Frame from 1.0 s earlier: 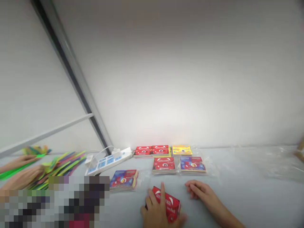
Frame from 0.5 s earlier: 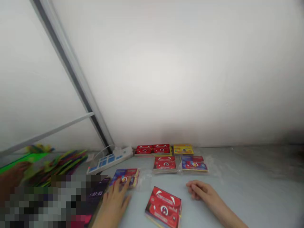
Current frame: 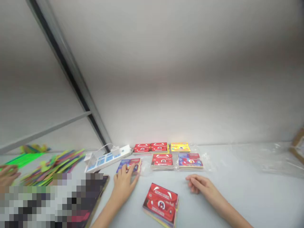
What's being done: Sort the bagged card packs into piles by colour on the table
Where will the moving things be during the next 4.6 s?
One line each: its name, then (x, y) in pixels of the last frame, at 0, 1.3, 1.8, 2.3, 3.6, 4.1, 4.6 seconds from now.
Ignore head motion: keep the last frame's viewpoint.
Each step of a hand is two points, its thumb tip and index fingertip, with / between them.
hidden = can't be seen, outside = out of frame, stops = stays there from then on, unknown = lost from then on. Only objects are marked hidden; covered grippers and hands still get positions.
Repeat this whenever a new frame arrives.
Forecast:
red card pack: (161, 203) (172, 200) (195, 192) (198, 192) (207, 177) (196, 181) (183, 185)
clear plastic bag: hidden (244, 142) (226, 138) (190, 153) (163, 179) (163, 187) (163, 190)
left hand: (136, 174)/(135, 164) (174, 220)/(171, 184) (206, 214)/(191, 179) (203, 207)/(195, 175) (166, 187)/(163, 160) (171, 202)/(171, 170) (174, 210)/(173, 173)
right hand: (191, 177)/(187, 180) (262, 159)/(261, 152) (250, 157)/(240, 147) (217, 175)/(202, 157) (213, 167)/(213, 172) (203, 170)/(203, 170) (196, 181)/(192, 183)

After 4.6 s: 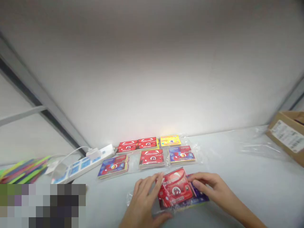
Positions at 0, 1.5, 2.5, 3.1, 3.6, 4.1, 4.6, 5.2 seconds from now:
red card pack: (176, 187) (153, 197) hidden hidden hidden hidden hidden hidden
clear plastic bag: (153, 198) (151, 192) (158, 200) (158, 193) (157, 191) (159, 194) (161, 197) (167, 199)
dark purple card: (197, 195) (186, 174) hidden (154, 188) (153, 186) (157, 190) (159, 196) hidden
purple card: hidden (186, 196) (186, 196) (185, 187) (192, 184) (187, 180) (180, 189) (170, 200)
blue and red card: hidden hidden hidden hidden (182, 192) (182, 192) (182, 192) (187, 177)
left hand: (167, 218)/(165, 176) (163, 213)/(155, 173) (173, 219)/(167, 180) (162, 207)/(157, 172) (158, 203)/(154, 169) (165, 210)/(158, 174) (167, 218)/(163, 180) (171, 220)/(166, 183)
right hand: (191, 182)/(187, 184) (201, 170)/(200, 179) unknown

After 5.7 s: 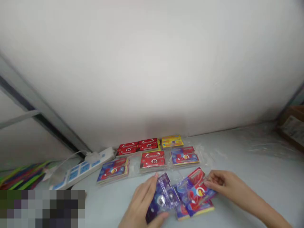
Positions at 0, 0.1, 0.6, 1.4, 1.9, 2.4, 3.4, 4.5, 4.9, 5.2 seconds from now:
clear plastic bag: (162, 198) (162, 198) (163, 206) (167, 208) (171, 212) (160, 201) (161, 209) (169, 210) (170, 211) (171, 216)
purple card: (161, 199) (160, 199) (161, 209) hidden hidden hidden hidden hidden hidden hidden
blue and red card: (196, 191) (198, 179) (191, 190) (171, 211) (175, 212) (158, 203) (161, 213) hidden hidden hidden
blue and red card: (195, 209) (195, 209) (195, 209) (195, 209) (195, 209) (190, 197) (193, 207) (173, 218) (172, 219) (171, 224)
left hand: (162, 211)/(158, 178) (162, 212)/(159, 178) (166, 223)/(165, 182) outside/(169, 187) outside/(178, 196) (164, 212)/(157, 178) outside/(168, 184) outside/(169, 184) outside/(171, 186) outside/(175, 188)
right hand: (204, 182)/(213, 190) (207, 174)/(214, 183) (202, 177)/(210, 189) (191, 213)/(186, 216) (191, 216)/(184, 214) (202, 194)/(197, 181) (197, 180)/(200, 185) (198, 207)/(183, 193) (200, 227)/(179, 200) outside/(179, 219)

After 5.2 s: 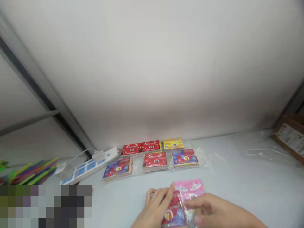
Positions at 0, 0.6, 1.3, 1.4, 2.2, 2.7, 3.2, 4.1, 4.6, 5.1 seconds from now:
clear plastic bag: (171, 209) (159, 193) (159, 193) (159, 193) (164, 198) (170, 202) (168, 209) (157, 193) (170, 206) (170, 205)
blue and red card: (172, 211) (159, 192) (159, 192) (159, 193) (163, 198) hidden hidden hidden hidden hidden
pink card: (191, 189) (193, 193) (194, 192) (196, 192) (193, 189) (177, 200) (168, 212) (157, 194) (170, 208) (166, 210)
pink card: hidden hidden hidden hidden (196, 204) (196, 204) (196, 204) (192, 192) (201, 192) (191, 198)
left hand: outside/(175, 184) (160, 209)/(157, 169) (162, 209)/(158, 169) (162, 208)/(158, 169) (167, 219)/(163, 175) outside/(169, 179) outside/(172, 184) (163, 210)/(159, 173) outside/(175, 186) outside/(173, 183)
right hand: (197, 220)/(179, 209) (201, 186)/(199, 182) (202, 180)/(199, 182) (204, 178)/(202, 181) (202, 173)/(200, 178) (196, 185)/(188, 171) unknown

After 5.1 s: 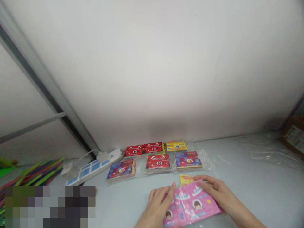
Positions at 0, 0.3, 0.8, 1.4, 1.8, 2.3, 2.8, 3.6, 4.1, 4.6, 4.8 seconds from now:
clear plastic bag: (173, 208) (174, 205) (170, 203) (164, 193) (167, 202) (174, 206) (180, 215) (162, 186) (174, 205) (178, 212) (177, 214)
pink card: (196, 202) (184, 203) (170, 204) (162, 194) (168, 203) (166, 218) hidden hidden hidden hidden hidden
yellow card: (187, 180) (187, 180) (195, 188) (205, 183) (200, 194) (188, 204) (185, 215) (162, 187) (176, 206) (179, 214) (178, 216)
lime green card: (195, 210) (195, 210) (195, 210) (195, 210) (195, 210) (195, 210) (195, 210) (204, 198) (211, 196) (211, 202) (205, 203)
left hand: outside/(176, 185) outside/(174, 182) outside/(173, 182) (168, 210)/(162, 172) (177, 227)/(173, 180) outside/(176, 183) outside/(181, 187) (164, 199)/(150, 167) outside/(169, 178) outside/(179, 186) outside/(179, 186)
right hand: (199, 182)/(193, 182) (197, 186)/(190, 177) (199, 187)/(191, 182) (213, 171)/(213, 171) (205, 176)/(204, 178) (194, 183)/(187, 182) (198, 203)/(187, 182) (210, 188)/(214, 188) (207, 177)/(209, 181) (206, 179)/(208, 184) (201, 181)/(203, 186)

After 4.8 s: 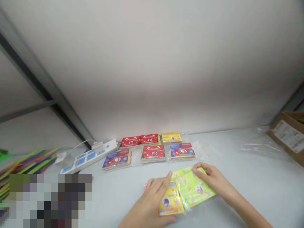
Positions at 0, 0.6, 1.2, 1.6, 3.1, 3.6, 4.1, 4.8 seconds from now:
clear plastic bag: (169, 198) (167, 192) (161, 186) (159, 185) (169, 198) (170, 196) (167, 193) (166, 189)
lime green card: (196, 187) (188, 186) (161, 187) (158, 186) hidden hidden hidden hidden
lime green card: (181, 173) (183, 178) (185, 181) (187, 176) (172, 200) (170, 200) (168, 201) (166, 197)
left hand: (175, 225)/(172, 174) (173, 213)/(167, 169) (166, 200)/(159, 163) (165, 199)/(157, 162) (174, 219)/(175, 175) (172, 226)/(173, 180) (171, 212)/(170, 173) (174, 207)/(176, 177)
right hand: (193, 170)/(194, 174) (196, 163)/(197, 168) (193, 180)/(189, 165) (195, 175)/(199, 169) (190, 221)/(176, 207) (202, 166)/(201, 164) (214, 163)/(211, 159) (191, 167)/(190, 167)

